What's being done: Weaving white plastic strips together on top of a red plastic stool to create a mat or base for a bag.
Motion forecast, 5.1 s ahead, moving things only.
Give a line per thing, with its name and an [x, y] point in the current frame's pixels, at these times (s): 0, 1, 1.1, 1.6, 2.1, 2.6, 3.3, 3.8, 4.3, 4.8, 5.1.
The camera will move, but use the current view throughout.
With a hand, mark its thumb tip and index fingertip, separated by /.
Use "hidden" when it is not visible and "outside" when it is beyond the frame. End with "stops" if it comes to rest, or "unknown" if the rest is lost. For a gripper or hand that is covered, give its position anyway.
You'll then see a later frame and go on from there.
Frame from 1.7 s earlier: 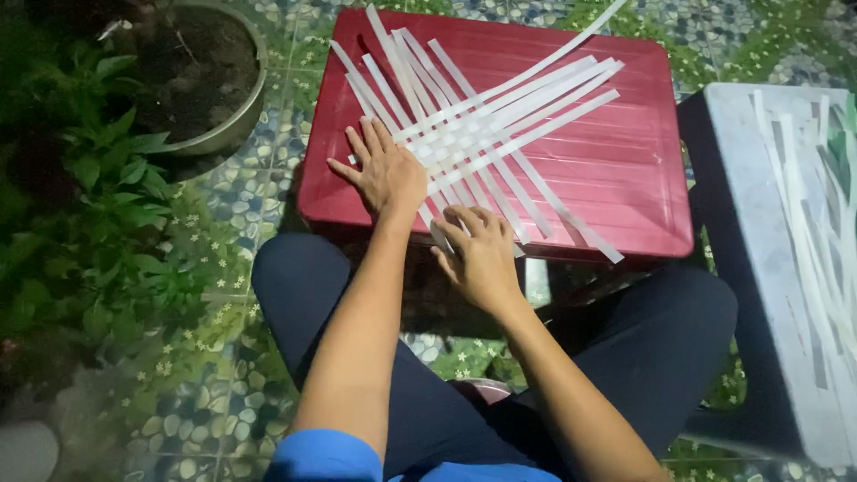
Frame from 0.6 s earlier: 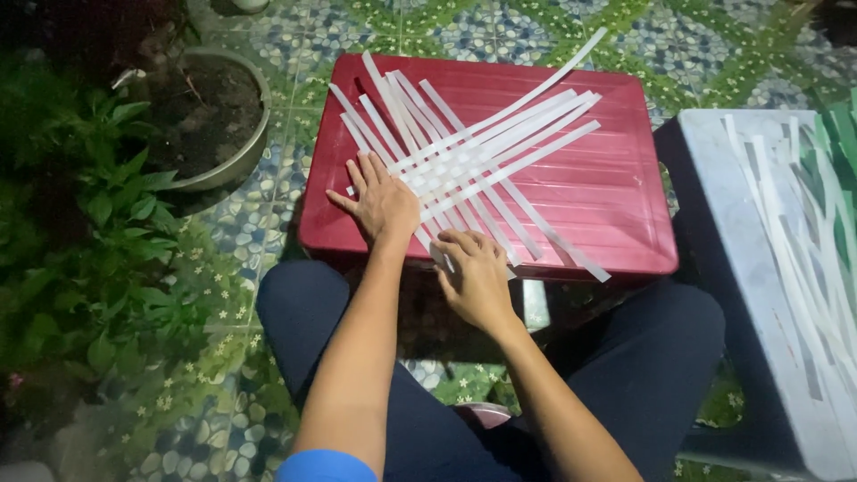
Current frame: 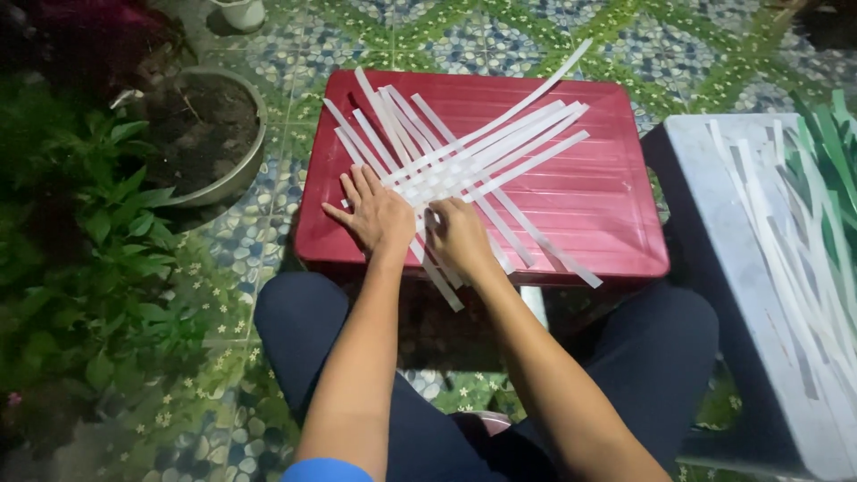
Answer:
left hand: [386, 192]/[365, 166] [383, 192]/[364, 165] [382, 194]/[364, 165] [385, 195]/[368, 167] [385, 194]/[369, 170] [390, 196]/[384, 191] stops
right hand: [431, 231]/[429, 208] [417, 222]/[419, 191] [418, 222]/[417, 192] [416, 196]/[406, 163] [415, 187]/[403, 174] [417, 185]/[409, 179] [412, 177]/[410, 180] [412, 176]/[409, 180] [413, 173]/[409, 179] [419, 180]/[407, 177] [433, 238]/[423, 210]

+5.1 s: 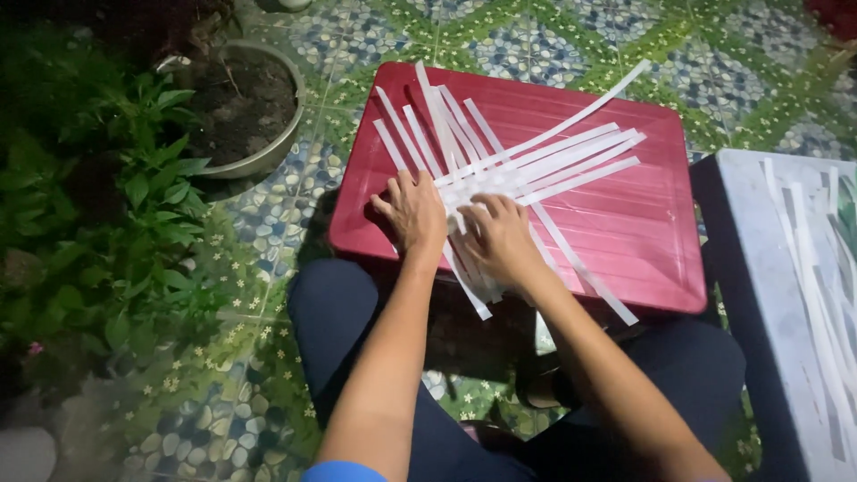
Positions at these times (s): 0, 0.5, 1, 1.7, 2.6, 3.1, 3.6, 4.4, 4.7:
left hand: [429, 184]/[426, 186] [429, 182]/[423, 186] [436, 186]/[433, 179] [434, 191]/[436, 186] [434, 189]/[435, 189] [434, 190]/[434, 189] [434, 190]/[434, 188] [410, 202]/[409, 159] [408, 206]/[398, 170]
right hand: [469, 243]/[462, 213] [497, 242]/[508, 210] [466, 195]/[475, 152] [467, 187]/[468, 163] [477, 188]/[468, 174] [480, 187]/[470, 176] [466, 206]/[469, 164] [442, 254]/[446, 207] [446, 247]/[448, 208]

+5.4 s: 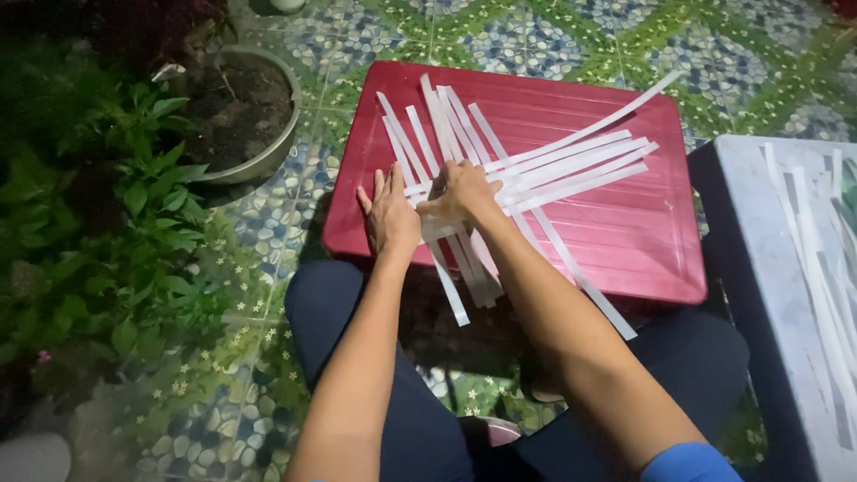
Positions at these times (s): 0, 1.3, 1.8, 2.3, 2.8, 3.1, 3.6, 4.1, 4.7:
left hand: [402, 205]/[397, 164] [410, 224]/[402, 174] [412, 207]/[399, 165] [414, 198]/[398, 171] [409, 203]/[398, 171] stops
right hand: [426, 210]/[444, 181] [442, 195]/[441, 182] [445, 199]/[449, 174] [421, 201]/[450, 182] [408, 215]/[442, 178] [420, 214]/[440, 177] [437, 184]/[446, 170] [441, 203]/[441, 170] [430, 249]/[441, 181]

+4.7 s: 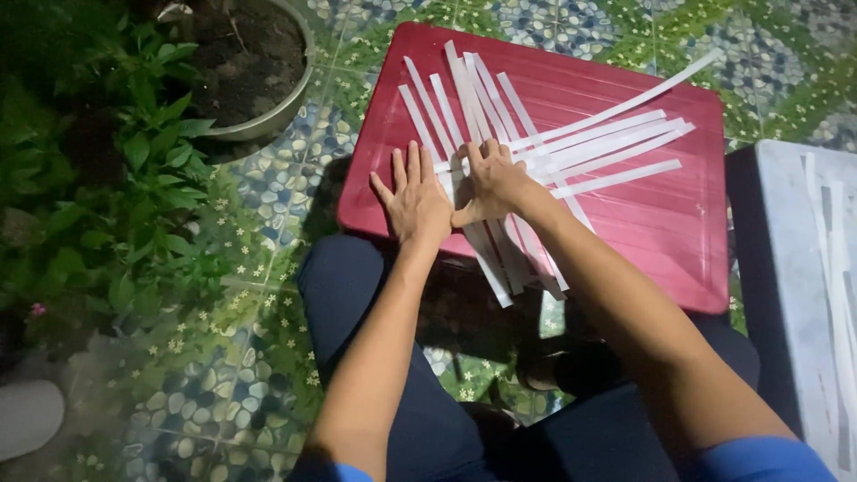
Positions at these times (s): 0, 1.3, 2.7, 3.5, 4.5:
right hand: [448, 234]/[465, 162] [466, 237]/[427, 148] [460, 232]/[437, 157] [467, 232]/[447, 181] [473, 228]/[447, 179]

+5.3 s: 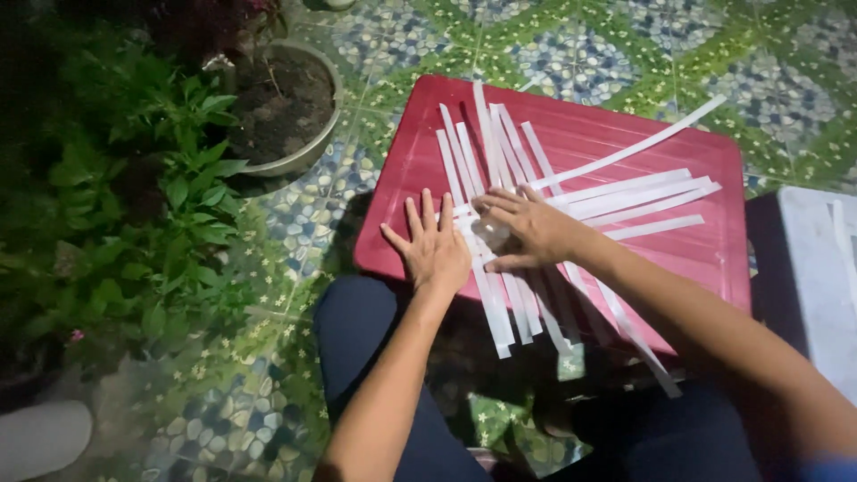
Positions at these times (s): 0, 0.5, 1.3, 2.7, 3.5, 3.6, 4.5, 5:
left hand: [454, 231]/[447, 196] [454, 232]/[446, 196] [453, 231]/[447, 197] [453, 231]/[447, 197] [452, 230]/[450, 210] [451, 230]/[450, 209] [451, 232]/[451, 220] [449, 231]/[450, 224]
right hand: [486, 276]/[483, 219] [485, 276]/[473, 208] [492, 269]/[479, 204] [512, 256]/[497, 185] [508, 257]/[499, 201] [513, 258]/[506, 200] [539, 265]/[527, 186] [537, 270]/[526, 200]

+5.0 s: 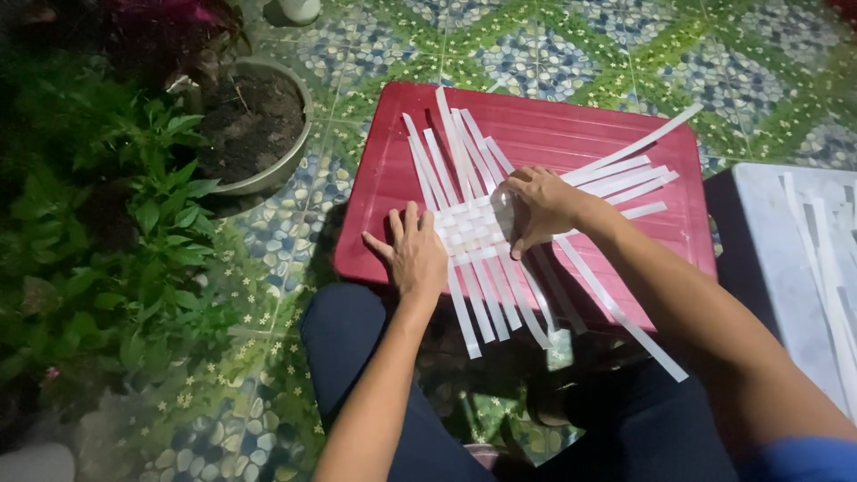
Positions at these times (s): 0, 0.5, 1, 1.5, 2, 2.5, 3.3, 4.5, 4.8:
right hand: [516, 262]/[500, 195] [519, 265]/[504, 193] [531, 251]/[511, 197] [532, 249]/[505, 201] [532, 246]/[510, 202] [580, 225]/[561, 184] [526, 232]/[541, 216] [487, 229]/[517, 194] [488, 230]/[501, 186]

